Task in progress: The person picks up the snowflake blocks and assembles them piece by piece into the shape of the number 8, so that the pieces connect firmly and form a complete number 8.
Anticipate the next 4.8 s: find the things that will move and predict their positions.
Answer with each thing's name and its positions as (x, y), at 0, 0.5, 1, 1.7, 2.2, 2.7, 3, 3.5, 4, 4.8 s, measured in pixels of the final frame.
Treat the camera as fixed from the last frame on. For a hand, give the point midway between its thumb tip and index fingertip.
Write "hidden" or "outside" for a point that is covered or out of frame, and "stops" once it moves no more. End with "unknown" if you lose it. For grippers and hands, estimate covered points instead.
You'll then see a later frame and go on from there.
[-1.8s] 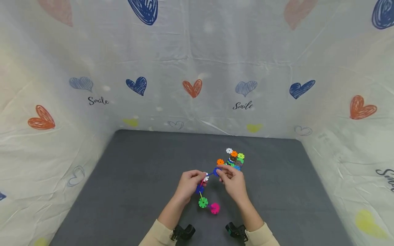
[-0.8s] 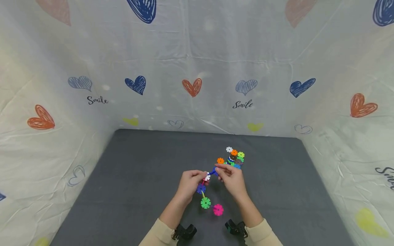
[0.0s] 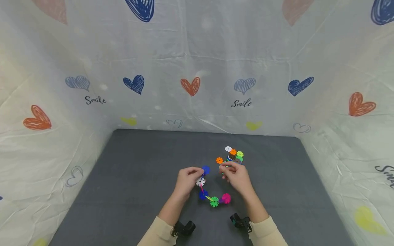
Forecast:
multicolored snowflake block chain: (204, 195) (207, 187) (204, 188) (194, 194) (195, 194) (196, 195) (206, 201) (206, 194) stops
dark blue snowflake block: (206, 170) (198, 165) (197, 165) (202, 168) (203, 169) (205, 171) (207, 175) (198, 172) (199, 172) (201, 174)
light blue snowflake block: (237, 166) (238, 167) (234, 166) (211, 168) (209, 169) (209, 171) (209, 172) (201, 166) (202, 167) (205, 169)
light green snowflake block: hidden (233, 165) (233, 165) (233, 165) (233, 165) (233, 165) (233, 165) (233, 165) (233, 166) (218, 168)
left hand: (203, 171) (196, 167) (194, 166) (198, 168) (199, 169) (202, 171) (204, 175) (196, 172) stops
right hand: (219, 167) (236, 168) (233, 168) (211, 170) (210, 171) (210, 172) (210, 172) (234, 165) (234, 169) (218, 167)

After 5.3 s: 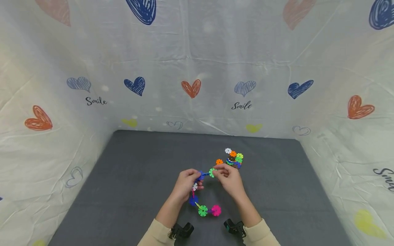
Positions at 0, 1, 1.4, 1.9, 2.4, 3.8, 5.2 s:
multicolored snowflake block chain: (194, 200) (208, 202) (206, 202) (207, 203) (203, 196) (204, 196) (207, 205)
dark blue snowflake block: (201, 178) (205, 181) (203, 182) (203, 185) (193, 180) (194, 180) (200, 186)
light blue snowflake block: (206, 174) (208, 176) (204, 176) (199, 175) (195, 174) (196, 174) (203, 180)
light green snowflake block: (212, 173) (213, 171) (210, 171) (209, 174) (197, 167) (199, 168) (207, 174)
brown snowflake block: hidden hidden hidden hidden hidden (235, 168) (212, 172)
left hand: (200, 175) (204, 177) (206, 173) (207, 173) (194, 168) (195, 168) (204, 173)
right hand: (212, 170) (211, 168) (210, 169) (208, 171) (228, 166) (236, 171) (211, 173)

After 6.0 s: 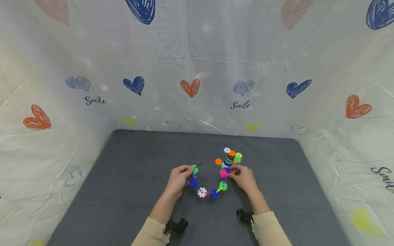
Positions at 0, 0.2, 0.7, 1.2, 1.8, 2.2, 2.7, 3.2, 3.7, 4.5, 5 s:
multicolored snowflake block chain: (205, 193) (204, 192) (205, 195) (203, 195) (201, 197) (198, 197) (198, 192) (198, 192) (198, 195) (197, 198) (202, 200)
dark blue snowflake block: (194, 183) (193, 182) (195, 183) (194, 183) (195, 184) (194, 183) (196, 181) hidden hidden hidden (193, 192)
light blue snowflake block: (194, 176) (193, 175) (196, 177) (196, 177) hidden hidden hidden hidden hidden hidden (194, 186)
light green snowflake block: (195, 169) (194, 168) (197, 169) (198, 170) (201, 172) (201, 172) (202, 170) (203, 170) (203, 171) (196, 173) (194, 179)
brown snowflake block: (198, 165) (198, 164) (201, 166) (204, 168) (207, 169) (207, 170) (208, 169) (208, 169) (208, 170) (201, 173) (198, 174)
dark blue snowflake block: (227, 170) (227, 170) (227, 172) (228, 165) (215, 169) (214, 169) (214, 168) (213, 169) (213, 170) (209, 173) (201, 168)
left hand: (193, 169) (192, 168) (196, 169) (197, 169) (200, 170) (200, 170) (201, 169) (202, 168) (202, 169) (207, 172) (198, 170)
right hand: (227, 170) (225, 172) (228, 173) (227, 167) (213, 167) (212, 167) (214, 166) (213, 167) (212, 166) (209, 169) (224, 167)

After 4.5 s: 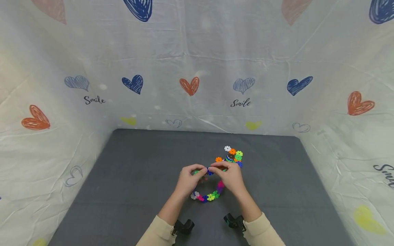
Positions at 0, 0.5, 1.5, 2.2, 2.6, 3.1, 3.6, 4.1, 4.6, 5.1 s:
multicolored snowflake block chain: (198, 197) (203, 199) (206, 203) (204, 205) (202, 205) (203, 206) (201, 206) (202, 208) (205, 210) (207, 209)
dark blue snowflake block: hidden (193, 191) (196, 194) (194, 195) (194, 195) (194, 196) (194, 196) (195, 198) (197, 199) (198, 202)
light blue snowflake block: hidden (194, 185) (196, 187) (195, 188) (196, 188) (196, 189) (196, 189) (197, 191) (198, 192) (197, 196)
light green snowflake block: (196, 172) (195, 178) (197, 180) (197, 180) (197, 180) (198, 182) (197, 183) (198, 185) (200, 185) (196, 188)
dark blue snowflake block: (209, 172) (201, 167) (203, 168) (204, 170) (205, 170) (205, 171) (205, 172) (206, 174) (207, 175) (203, 177)
dark green snowflake block: (223, 172) (223, 172) (222, 165) (210, 170) (211, 169) (211, 170) (211, 172) (211, 174) (211, 174) (207, 175)
left hand: (207, 171) (198, 169) (199, 170) (201, 171) (201, 171) (201, 172) (201, 173) (202, 174) (204, 175) (202, 177)
right hand: (209, 167) (225, 166) (221, 166) (211, 171) (211, 171) (212, 172) (212, 173) (210, 176) (211, 176) (226, 165)

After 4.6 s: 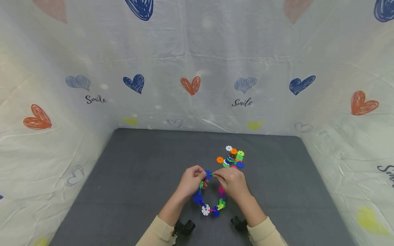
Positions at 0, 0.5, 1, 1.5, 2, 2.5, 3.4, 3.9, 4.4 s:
multicolored snowflake block chain: (206, 210) (208, 209) (212, 206) (211, 204) (209, 206) (214, 198) stops
light green snowflake block: (201, 184) (197, 188) (196, 186) (195, 184) (195, 184) (194, 181) stops
dark blue snowflake block: (208, 175) (204, 177) (202, 175) (201, 173) (202, 174) (199, 169) stops
dark green snowflake block: (212, 174) (208, 175) (207, 171) (205, 168) (207, 170) (202, 164) (200, 162) stops
dark blue snowflake block: (240, 165) (241, 164) (242, 164) (236, 163) (226, 165) (234, 171) (236, 173) (235, 167) (232, 166)
left hand: (205, 175) (203, 177) (201, 174) (200, 172) (202, 172) (197, 168) stops
right hand: (212, 176) (227, 164) (240, 163) (236, 163) (224, 164) (233, 167) (236, 169) (235, 165) (232, 163)

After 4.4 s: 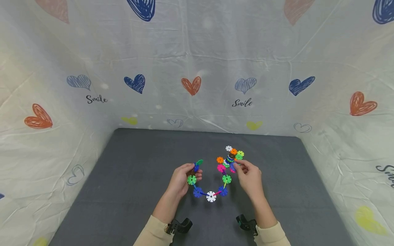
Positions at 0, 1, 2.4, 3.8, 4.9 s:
multicolored snowflake block chain: (211, 196) (203, 206) (205, 206) (213, 205) (212, 209)
dark blue snowflake block: (198, 192) (193, 196) (196, 197) (205, 204) (204, 208)
light blue snowflake block: (195, 187) (192, 189) hidden (201, 200) (200, 203)
light green snowflake block: (192, 180) (193, 182) (198, 183) (197, 194) (197, 197)
dark blue snowflake block: (196, 167) (199, 172) (204, 175) (198, 181) (200, 184)
dark green snowflake block: (199, 162) (205, 168) (209, 171) (201, 176) hidden
dark blue snowflake block: (233, 166) (212, 169) (215, 171) (205, 170) (206, 174)
pink snowflake block: (233, 170) hidden hidden (234, 170) (213, 174)
left hand: (195, 166) (200, 170) (205, 171) stops
right hand: (232, 163) (210, 166) (213, 166) (233, 171) (211, 175)

